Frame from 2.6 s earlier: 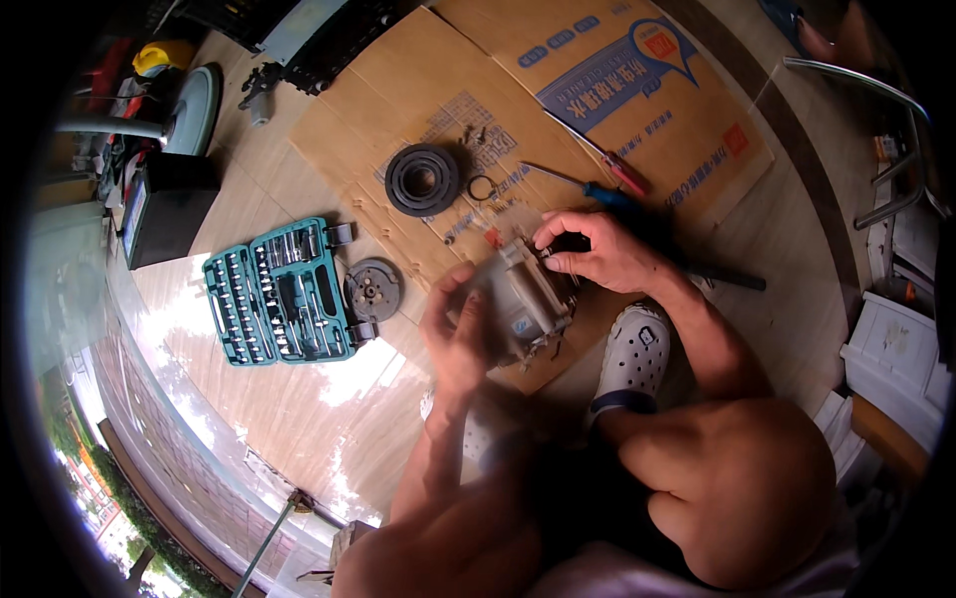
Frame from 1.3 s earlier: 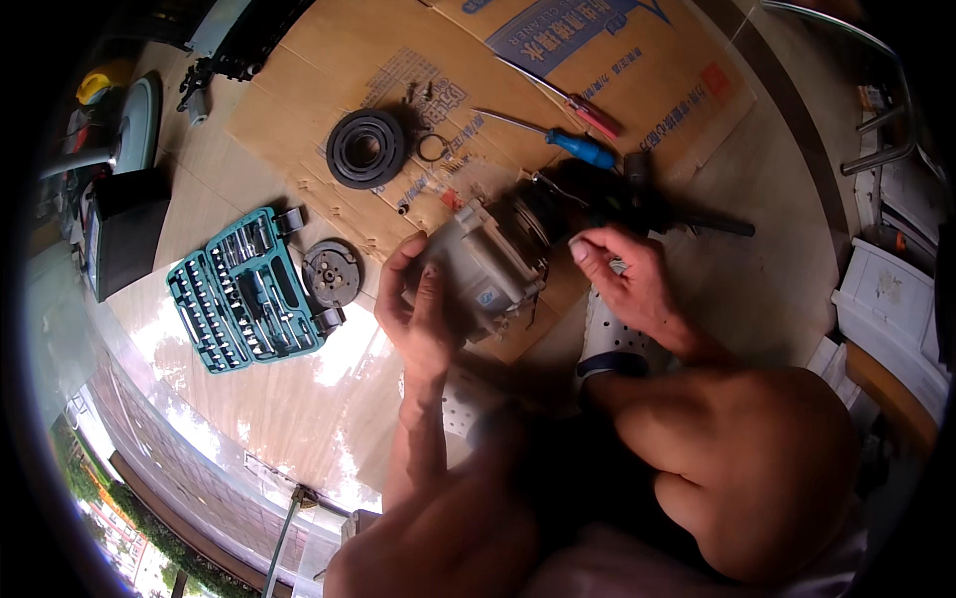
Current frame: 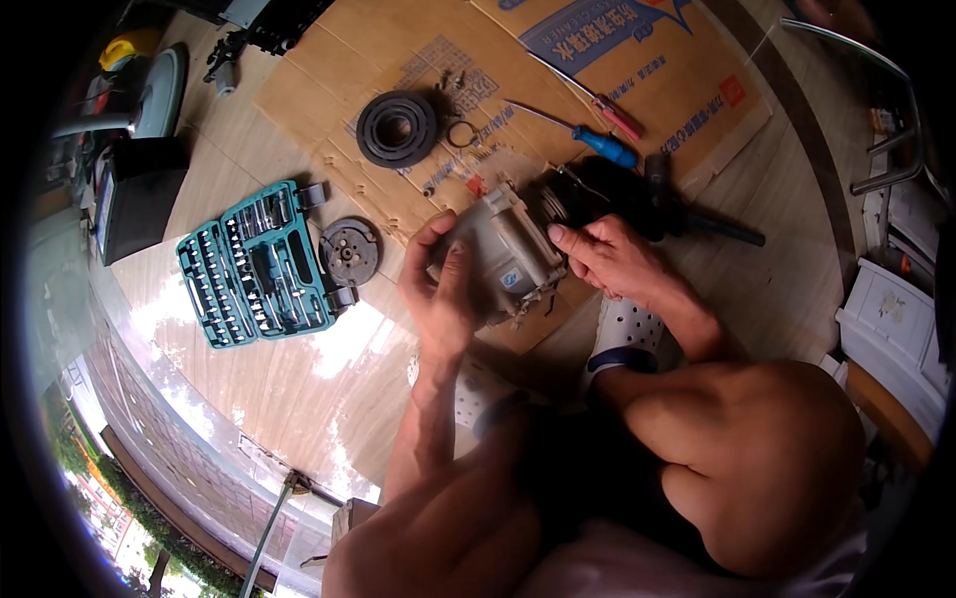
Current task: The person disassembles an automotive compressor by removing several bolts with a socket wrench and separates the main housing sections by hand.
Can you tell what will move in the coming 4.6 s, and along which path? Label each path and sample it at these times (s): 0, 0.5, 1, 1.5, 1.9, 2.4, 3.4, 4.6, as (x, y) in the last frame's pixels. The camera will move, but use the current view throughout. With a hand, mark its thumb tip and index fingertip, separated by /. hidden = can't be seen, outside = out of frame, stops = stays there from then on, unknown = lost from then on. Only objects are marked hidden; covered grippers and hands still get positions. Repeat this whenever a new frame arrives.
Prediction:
ratchet socket wrench with dark green handle: (592, 191) (592, 191) (592, 191) (605, 187) (625, 265) (621, 257) (630, 261) (617, 277)
right hand: (550, 228)/(588, 273) (550, 234)/(574, 275) (617, 175)/(625, 190) (595, 191)/(597, 173) (606, 263)/(598, 225) (603, 253)/(605, 236) (608, 246)/(599, 226) (596, 266)/(589, 217)

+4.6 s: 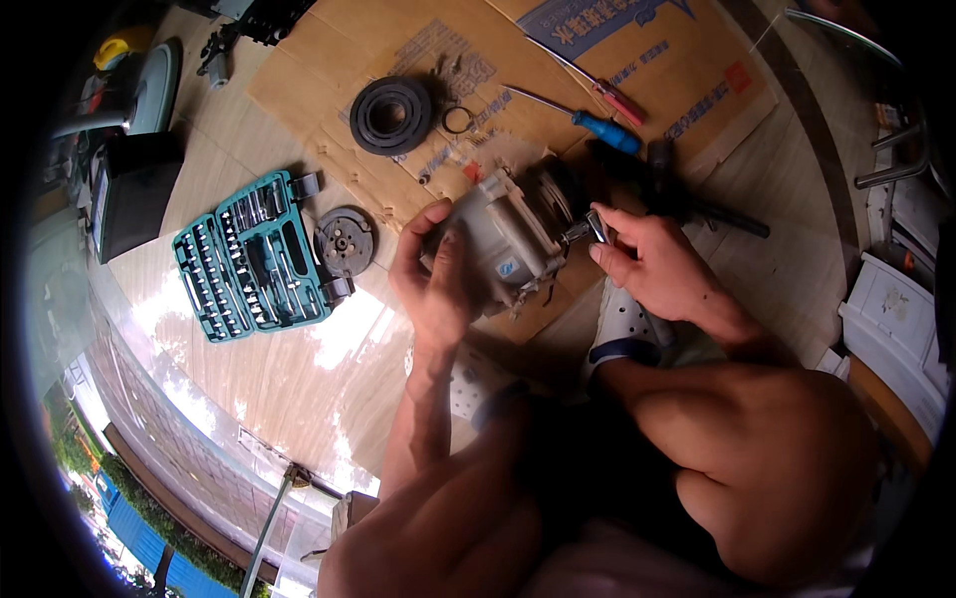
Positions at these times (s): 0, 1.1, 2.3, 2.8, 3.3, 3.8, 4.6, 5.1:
ratchet socket wrench with dark green handle: (624, 266) (633, 268) (610, 248) (604, 286) (630, 249) (639, 259) (640, 264) (625, 259)
right hand: (603, 254)/(597, 203) (602, 259)/(595, 197) (598, 241)/(603, 192) (592, 278)/(587, 206) (610, 247)/(612, 224) (614, 243)/(638, 254) (612, 249)/(630, 244) (602, 247)/(619, 243)

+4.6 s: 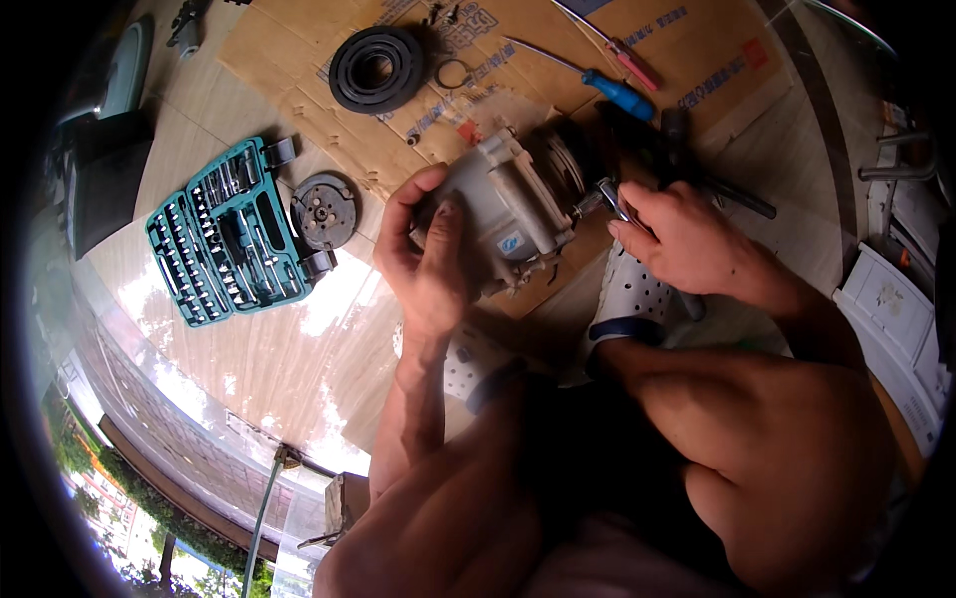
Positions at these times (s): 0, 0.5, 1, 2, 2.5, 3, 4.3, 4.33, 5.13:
ratchet socket wrench with dark green handle: (647, 239) (642, 235) (625, 219) (635, 244) (614, 214) (614, 209) (623, 225) (612, 214) (655, 250)
right hand: (617, 222)/(636, 217) (605, 220)/(622, 215) (596, 223)/(614, 218) (604, 237)/(624, 249) (592, 226)/(613, 227) (597, 225)/(614, 231) (604, 233)/(617, 240) (600, 228)/(614, 231) (617, 249)/(636, 280)

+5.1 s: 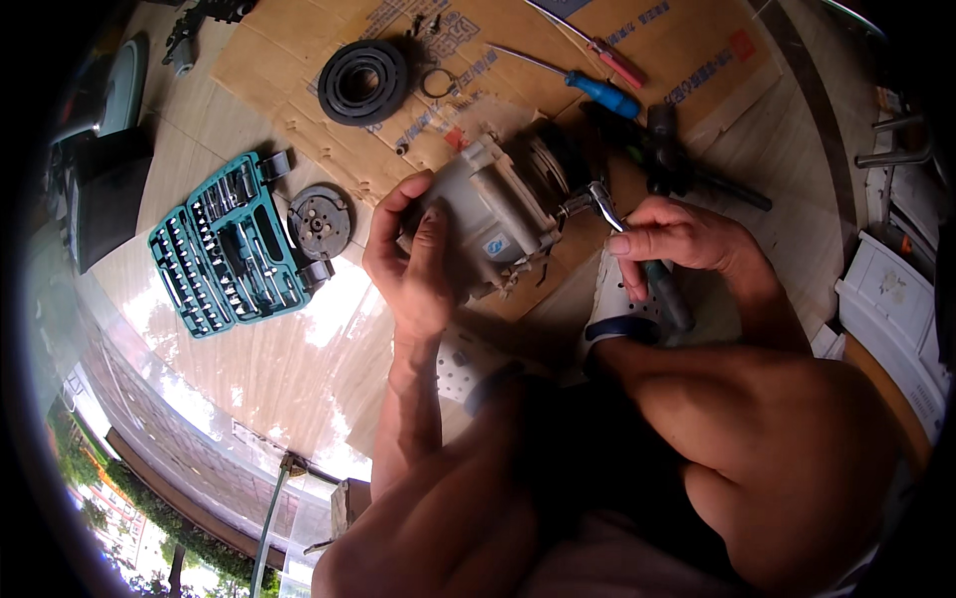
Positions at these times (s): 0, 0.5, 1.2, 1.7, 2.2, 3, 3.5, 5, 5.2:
ratchet socket wrench with dark green handle: (636, 247) (645, 241) (596, 210) (642, 163) (630, 151) stops
short metal housing bolt: hidden hidden hidden hidden (562, 212) (573, 90) (469, 28) (507, 13) (507, 13)
right hand: (605, 248)/(627, 278) (613, 242)/(631, 278) (590, 215)/(600, 214) (629, 155)/(638, 169) (555, 192)/(572, 229) (568, 101)/(565, 91) (493, 43)/(486, 41) (550, 82)/(549, 61) (607, 91)/(611, 76)

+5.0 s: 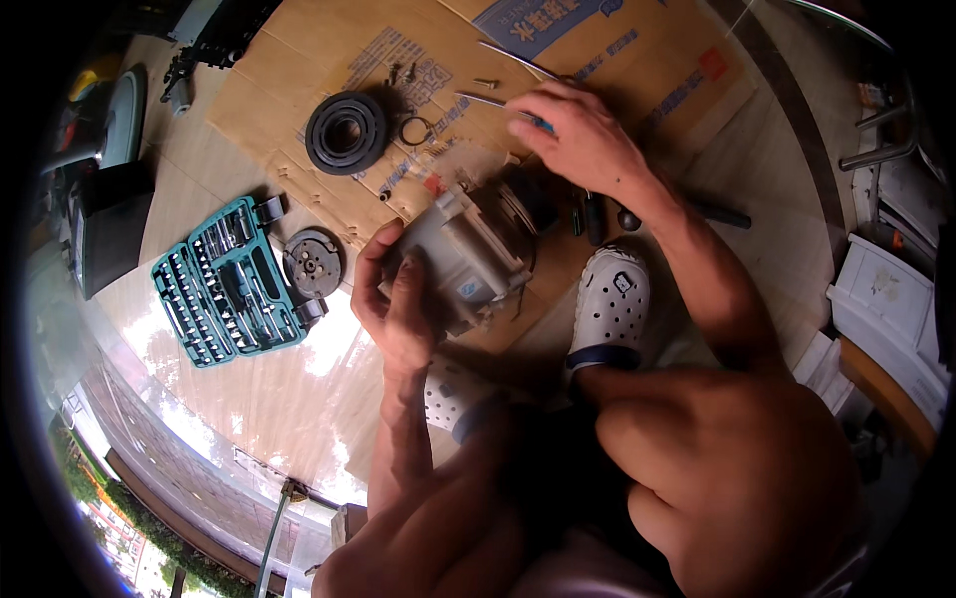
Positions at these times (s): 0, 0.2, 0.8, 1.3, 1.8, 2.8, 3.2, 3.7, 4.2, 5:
silver automotive compressor: (463, 256) (472, 251) (472, 249) (470, 253) (472, 253) (481, 251) (484, 252) (487, 267) (503, 269) (470, 243)
ratchet socket wrench with dark green handle: (593, 209) (593, 209) (592, 166) (548, 201) (521, 187) (523, 209) (511, 198) (558, 225) (614, 267) (574, 227)
left hand: (412, 263)/(403, 226) (415, 258)/(407, 226) (417, 253)/(409, 222) (420, 252)/(413, 221) (426, 251)/(421, 225) (427, 250)/(423, 230) (429, 253)/(429, 233) (484, 306)/(479, 284) (534, 349)/(541, 332) (511, 319)/(506, 295)
right hand: (524, 127)/(524, 106) (582, 129)/(586, 113) (585, 174)/(602, 159) (533, 165)/(555, 173) (609, 362)/(595, 335) (537, 204)/(556, 213) (534, 195)/(553, 217) (576, 236)/(610, 260) (610, 276)/(620, 282) (573, 231)/(576, 221)

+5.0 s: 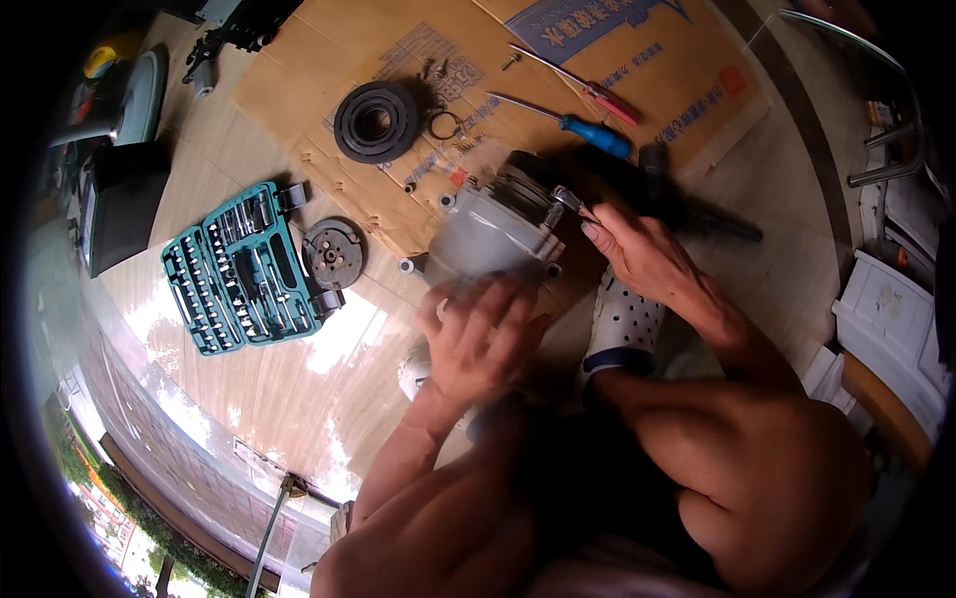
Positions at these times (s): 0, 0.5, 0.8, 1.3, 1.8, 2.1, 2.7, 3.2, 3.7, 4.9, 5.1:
silver automotive compressor: (493, 239) (509, 282) (502, 282) (498, 289) (500, 296) (503, 285) (496, 263) (495, 258) (485, 254) (478, 249) (488, 248)
ratchet socket wrench with dark green handle: (597, 226) (608, 231) (601, 227) (624, 249) (624, 249) (599, 234) (590, 253) (571, 286) (564, 288) (557, 278) (565, 281)
left hand: (530, 317)/(528, 292) (574, 263)/(588, 195) (570, 245)/(578, 198) (557, 240)/(566, 200) (560, 246)/(568, 204) (560, 247)/(576, 208) (479, 166)/(468, 175) (453, 179)/(444, 215) (443, 188)/(430, 219) (438, 191)/(414, 211) (435, 185)/(426, 217)
right hand: (594, 232)/(596, 222) (609, 237)/(619, 235) (597, 240)/(612, 237) (708, 166)/(752, 76) (714, 211)/(730, 123) (583, 239)/(601, 227) (581, 257)/(603, 269) (577, 291)/(578, 287) (571, 290)/(573, 278) (565, 282)/(575, 276) (569, 290)/(579, 286)

